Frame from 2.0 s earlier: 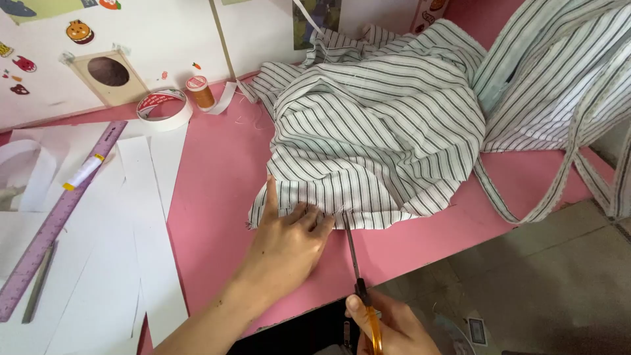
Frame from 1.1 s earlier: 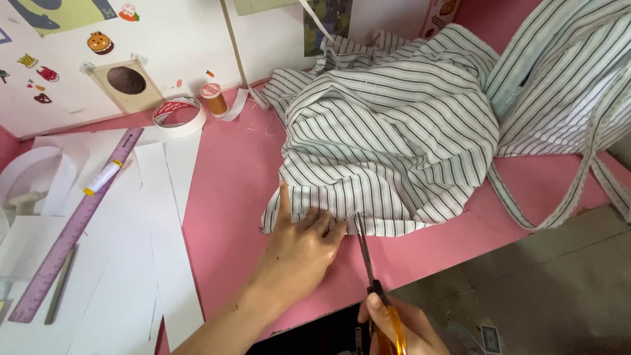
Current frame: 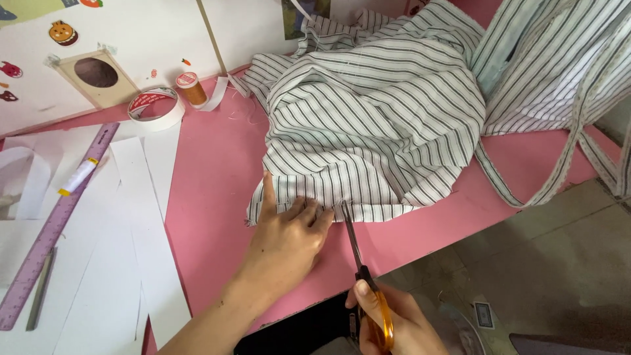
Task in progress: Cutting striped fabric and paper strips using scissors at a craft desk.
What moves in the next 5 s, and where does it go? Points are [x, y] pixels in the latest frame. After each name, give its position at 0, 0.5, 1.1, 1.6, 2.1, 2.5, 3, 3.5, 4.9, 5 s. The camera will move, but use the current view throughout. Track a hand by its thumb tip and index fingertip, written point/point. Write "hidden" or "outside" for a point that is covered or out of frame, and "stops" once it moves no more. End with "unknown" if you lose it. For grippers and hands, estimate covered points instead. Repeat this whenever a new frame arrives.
orange-handled scissors: [364, 276] [363, 278] [363, 269] [361, 272] [360, 278] [362, 271] [361, 273] [356, 279] [440, 284] [436, 278]
left hand: [309, 225]/[324, 212] [310, 225]/[324, 212] [304, 228]/[324, 211] [306, 226]/[322, 213] [307, 224]/[323, 212] [300, 233]/[324, 211] [315, 222]/[324, 213] [317, 224]/[321, 219] [297, 246]/[312, 232] [295, 247]/[306, 239]
right hand: [358, 280]/[348, 309] [353, 287]/[350, 313] [359, 271]/[346, 308] [353, 279]/[345, 310] [352, 284]/[347, 314] [361, 273]/[342, 310] [353, 277]/[347, 309] [346, 286]/[343, 314] [443, 307]/[428, 309] unknown

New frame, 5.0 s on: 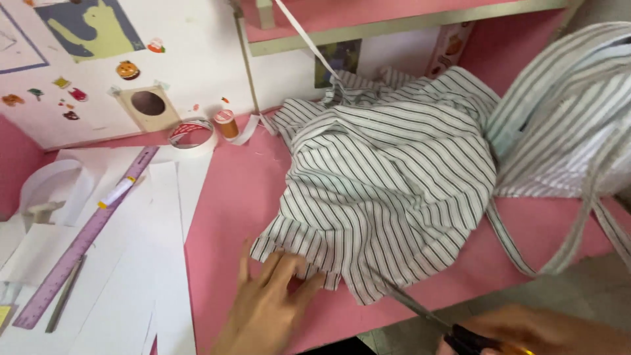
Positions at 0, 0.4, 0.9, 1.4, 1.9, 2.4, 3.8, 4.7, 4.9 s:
orange-handled scissors: [438, 339] [422, 313] [424, 301] [391, 295] [375, 294] [378, 307] [363, 307] [333, 298] [332, 292]
large striped shirt fabric: [387, 185] [387, 175] [373, 175] [370, 175] [361, 178] [358, 181] [333, 185] [340, 183] [339, 182]
white paper template strip: hidden hidden [290, 277] [287, 275] [279, 278] [276, 279] [263, 285] stops
left hand: [302, 285]/[313, 279] [296, 300]/[307, 290] [321, 317]/[305, 293] [295, 305]/[301, 310] [295, 315]/[299, 320] [291, 317]/[292, 322] [273, 316]/[279, 330] [277, 324]/[280, 332] [273, 327]/[279, 331]

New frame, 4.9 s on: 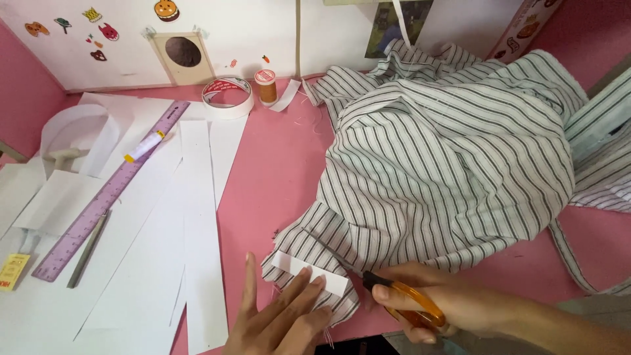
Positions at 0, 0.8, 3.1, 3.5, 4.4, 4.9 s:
orange-handled scissors: [380, 285] [378, 289] [440, 94] [428, 153] [404, 132] [404, 132]
large striped shirt fabric: [446, 168] [445, 166] [487, 74] [480, 78] stops
small striped fabric piece: hidden hidden hidden [294, 223] [319, 198] [311, 199]
white paper template strip: [310, 273] [309, 272] hidden [326, 221] [300, 176] [247, 162]
right hand: [373, 292]/[395, 312] [366, 303]/[356, 308] [423, 110]/[443, 73] [429, 181]/[432, 156] [332, 192]/[335, 162] [340, 194]/[327, 171]

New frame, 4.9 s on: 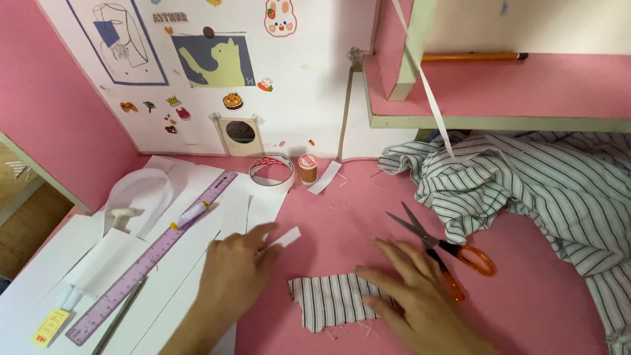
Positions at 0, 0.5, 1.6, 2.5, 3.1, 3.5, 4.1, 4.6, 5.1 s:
white paper template strip: [280, 242] [276, 251] [285, 253] [281, 252] [287, 253] [288, 260] [274, 289] [272, 277] [289, 264]
left hand: [277, 247]/[279, 231] [340, 313]/[345, 284] [297, 257]/[303, 252] [285, 251]/[274, 246] [278, 263]/[273, 268] [268, 267]/[285, 254] [276, 267]/[300, 246] [274, 293]/[284, 234] [301, 261]/[303, 269]
right hand: [369, 295]/[358, 266] [366, 307]/[357, 286] [408, 265]/[408, 246] [422, 263]/[421, 243] [378, 295]/[376, 287] [388, 281]/[382, 269] stops

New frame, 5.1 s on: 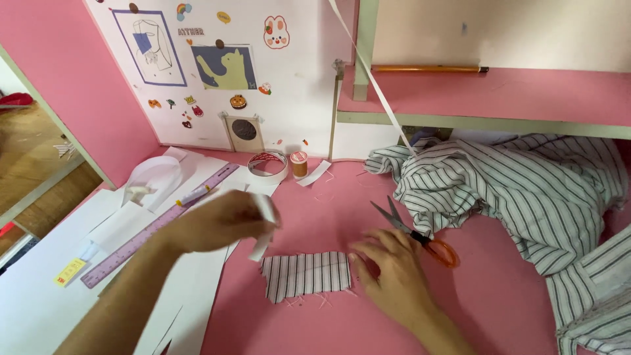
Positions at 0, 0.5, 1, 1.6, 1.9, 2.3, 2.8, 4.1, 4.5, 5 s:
white paper template strip: [264, 227] [317, 275] [310, 270] [306, 274] [302, 272] [306, 270] [302, 267] [303, 267] [297, 269] [293, 271]
left hand: [274, 225]/[276, 234] [310, 282]/[308, 277] [293, 275]/[296, 269] [283, 281]/[289, 274] [281, 278]/[293, 270] [279, 280]/[295, 275] [285, 288]/[288, 288] [279, 268]/[293, 272] [281, 270]/[288, 273] [303, 292]/[308, 275]
right hand: [354, 256]/[351, 247] [339, 276]/[332, 265] [329, 294]/[322, 278] [333, 293]/[326, 272] [338, 285]/[326, 272] [339, 278]/[327, 267] [328, 285]/[319, 275] [330, 291]/[326, 272] [336, 289]/[329, 272] [339, 276]/[327, 267]

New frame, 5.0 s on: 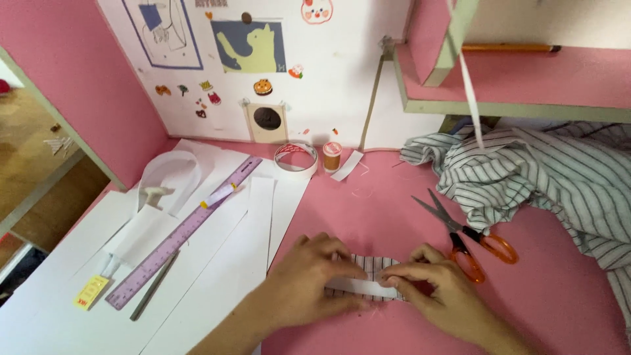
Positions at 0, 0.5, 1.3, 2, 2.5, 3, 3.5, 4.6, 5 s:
orange-handled scissors: [462, 234] [462, 234] [464, 234] [481, 225] [403, 263] [388, 277] [384, 278] [378, 281] [379, 281]
small striped fabric piece: [367, 277] [364, 266] [362, 279] [330, 220] [320, 221] [316, 218] [320, 229] stops
white paper template strip: [361, 288] [381, 256] [419, 241] stops
left hand: [368, 308]/[367, 286] [338, 257]/[344, 246] [367, 268]/[352, 257] [322, 202]/[326, 180] [313, 192]/[322, 205] [334, 205]/[315, 197] [331, 205]/[327, 199] [335, 208]/[328, 206] [332, 204]/[325, 205]
right hand: [393, 282]/[378, 272] [402, 272]/[393, 251] [483, 262]/[472, 219] [478, 235]/[477, 219] [402, 283]/[398, 265] [385, 299]/[369, 275] [384, 296]/[365, 275] [373, 317]/[363, 276] [370, 318]/[363, 278]

